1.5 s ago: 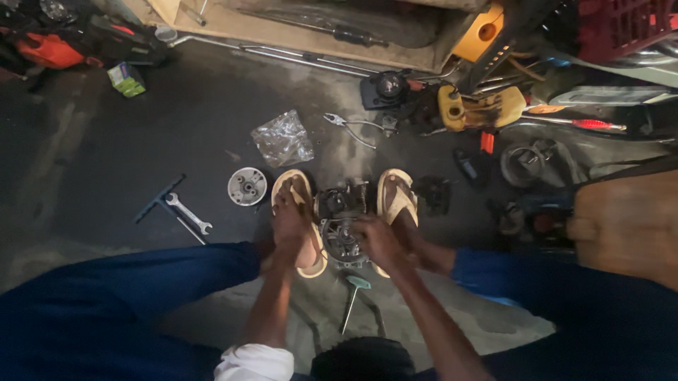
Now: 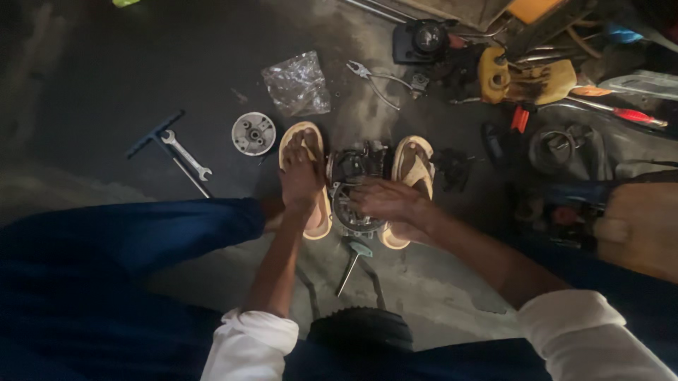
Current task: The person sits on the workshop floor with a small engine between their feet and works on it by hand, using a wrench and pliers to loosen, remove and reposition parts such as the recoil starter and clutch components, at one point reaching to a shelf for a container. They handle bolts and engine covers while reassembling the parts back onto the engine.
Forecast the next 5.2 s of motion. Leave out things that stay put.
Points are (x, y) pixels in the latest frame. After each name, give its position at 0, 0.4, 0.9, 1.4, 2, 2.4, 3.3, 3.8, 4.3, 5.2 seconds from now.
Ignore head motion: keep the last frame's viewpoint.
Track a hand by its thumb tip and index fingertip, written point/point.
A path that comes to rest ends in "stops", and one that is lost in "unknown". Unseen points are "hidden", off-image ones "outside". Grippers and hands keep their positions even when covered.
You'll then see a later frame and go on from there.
small engine block: (357, 184) (357, 184) (357, 184) (366, 186) (367, 186) (367, 185) (368, 172) (370, 172) (365, 172) (365, 174)
metal pliers: (372, 77) (372, 77) (372, 77) (372, 77) (372, 77) (372, 77) (372, 77) (370, 102) (381, 211) (354, 219)
left hand: (323, 158)/(300, 139) (323, 162)/(301, 136) (331, 160)/(325, 138) (378, 194)/(373, 181) (387, 196)/(379, 189) (383, 199)/(376, 197) (374, 184)/(371, 179) (371, 184)/(371, 177) (359, 190)/(372, 183) (357, 188)/(374, 181)
right hand: (364, 206)/(349, 201) (360, 206)/(348, 201) (371, 201)/(362, 193) (402, 181)/(391, 167) (402, 184)/(397, 173) (405, 189)/(398, 178) (393, 92)/(397, 51) (380, 93)/(382, 89) (399, 219)/(390, 205) (365, 240)/(349, 220)

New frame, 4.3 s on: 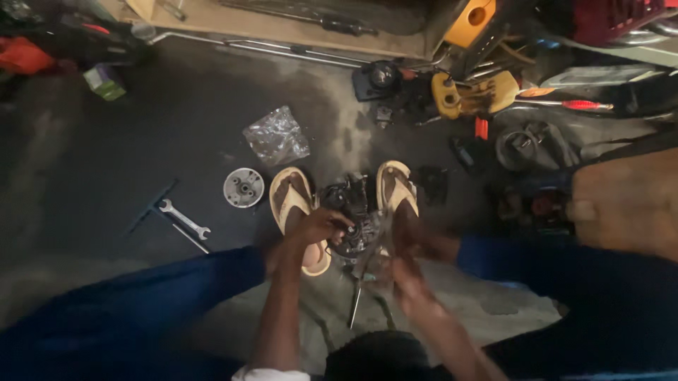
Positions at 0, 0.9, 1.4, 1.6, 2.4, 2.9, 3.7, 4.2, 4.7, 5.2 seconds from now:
metal pliers: (376, 246) (352, 259) (352, 258) (352, 259) (454, 214) (459, 211) (354, 269) (355, 266) (354, 265) (347, 288)
left hand: (347, 234)/(358, 225) (346, 233)/(360, 223) (342, 233)/(359, 224) (345, 233)/(360, 224) (306, 195)/(317, 183) (264, 175)/(229, 163) (278, 185)/(226, 163) (280, 183)/(226, 161) (278, 187)/(226, 166) (277, 189)/(233, 164)
right hand: (389, 255)/(379, 243) (360, 284)/(343, 267) (359, 281)/(346, 262) (359, 282)/(345, 264) (456, 213)/(436, 216) (459, 199)/(444, 198) (357, 261)/(351, 257) (356, 255)/(350, 249) (347, 266)/(339, 255) (336, 296)/(329, 279)

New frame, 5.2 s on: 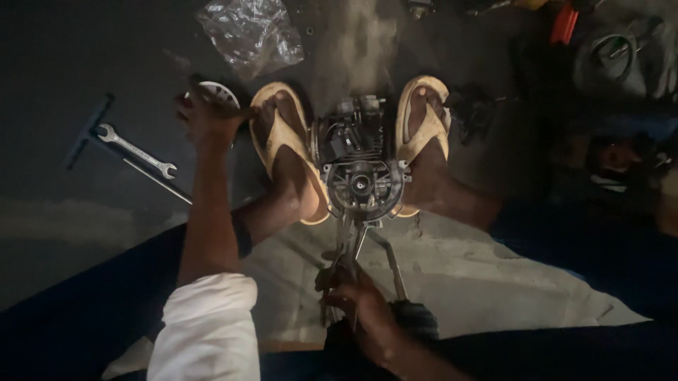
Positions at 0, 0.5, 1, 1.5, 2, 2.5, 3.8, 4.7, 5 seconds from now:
silver finned flywheel: (213, 106) (213, 106) (213, 106) (213, 106) (213, 106) (213, 106) (352, 136) (413, 207) (383, 200)
metal pliers: (347, 246) (358, 228) (363, 222) (360, 221) (357, 221) (360, 222) (533, 246) (521, 251) (524, 252)
left hand: (257, 113)/(188, 74) (257, 114)/(195, 72) (257, 116)/(194, 72) (257, 115)/(193, 73) (257, 114)/(194, 71) (256, 113)/(200, 69) (355, 228)/(366, 63) (451, 281)/(410, 174) (414, 237)/(394, 166)
right hand: (337, 288)/(328, 257) (359, 270)/(346, 232) (373, 254)/(346, 227) (361, 257)/(339, 227) (356, 257)/(336, 225) (356, 256)/(337, 228) (535, 295)/(500, 270) (512, 283)/(497, 259) (513, 283)/(501, 256)

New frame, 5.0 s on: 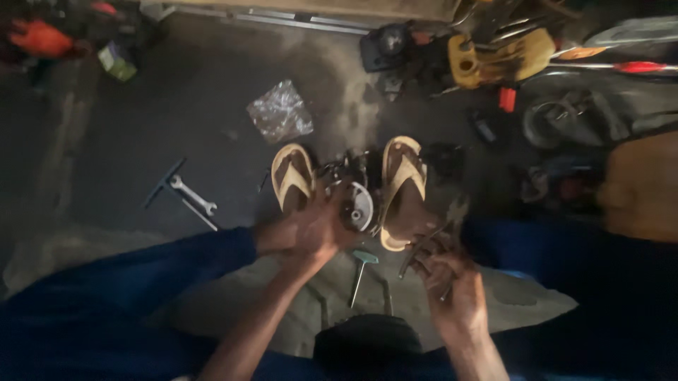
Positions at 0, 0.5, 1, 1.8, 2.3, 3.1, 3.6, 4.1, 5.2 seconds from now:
silver finned flywheel: (351, 207) (351, 203) (350, 197) (353, 194) (357, 200) (349, 194) (345, 196) (344, 199) (349, 205)
metal pliers: (448, 231) (431, 224) (427, 220) (427, 221) (422, 219) (409, 216) (400, 219) (395, 226) (494, 164)
left hand: (372, 233)/(348, 171) (364, 234)/(342, 172) (364, 226)/(338, 170) (361, 226)/(343, 169) (342, 218)/(352, 176) (354, 227)/(342, 167) (350, 217)/(327, 184) (349, 217)/(326, 187) (351, 211)/(339, 194)
right hand: (442, 256)/(433, 238) (418, 241)/(417, 227) (405, 227)/(411, 213) (404, 229)/(411, 218) (391, 225)/(404, 220) (379, 237)/(397, 211) (386, 238)/(394, 217) (388, 246)/(395, 221) (478, 160)/(489, 165)

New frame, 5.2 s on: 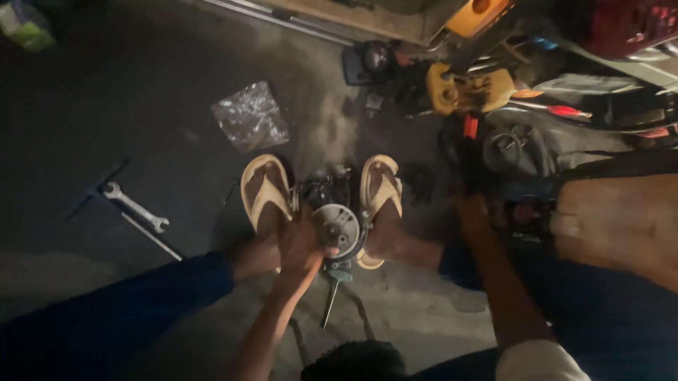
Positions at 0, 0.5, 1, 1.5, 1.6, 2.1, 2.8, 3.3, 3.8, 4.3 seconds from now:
metal pliers: (462, 190) (442, 202) stops
round metal clutch assembly: hidden hidden hidden hidden hidden hidden hidden (351, 137) (310, 158) (301, 169)
black recoil starter cover: (369, 62) (369, 62) (369, 62) (369, 62) (369, 62) (369, 62) (369, 62) (369, 62) (366, 74) (313, 84)
left hand: (337, 236)/(322, 217) (339, 238)/(314, 207) (330, 238)/(304, 196) (358, 166)/(369, 142) (335, 140)/(352, 117) (270, 164)/(271, 145) (303, 162)/(298, 141) (334, 140)/(335, 133) (303, 156)/(298, 146) (294, 179)/(294, 163)
right hand: (452, 188)/(461, 193) (432, 202)/(449, 190) (458, 180)/(459, 166) (465, 181)/(449, 164) (450, 167)/(437, 150) (394, 102)/(386, 81) (398, 128)/(395, 115) (373, 174)/(360, 157) (364, 103)/(359, 62) (317, 106)/(294, 84)

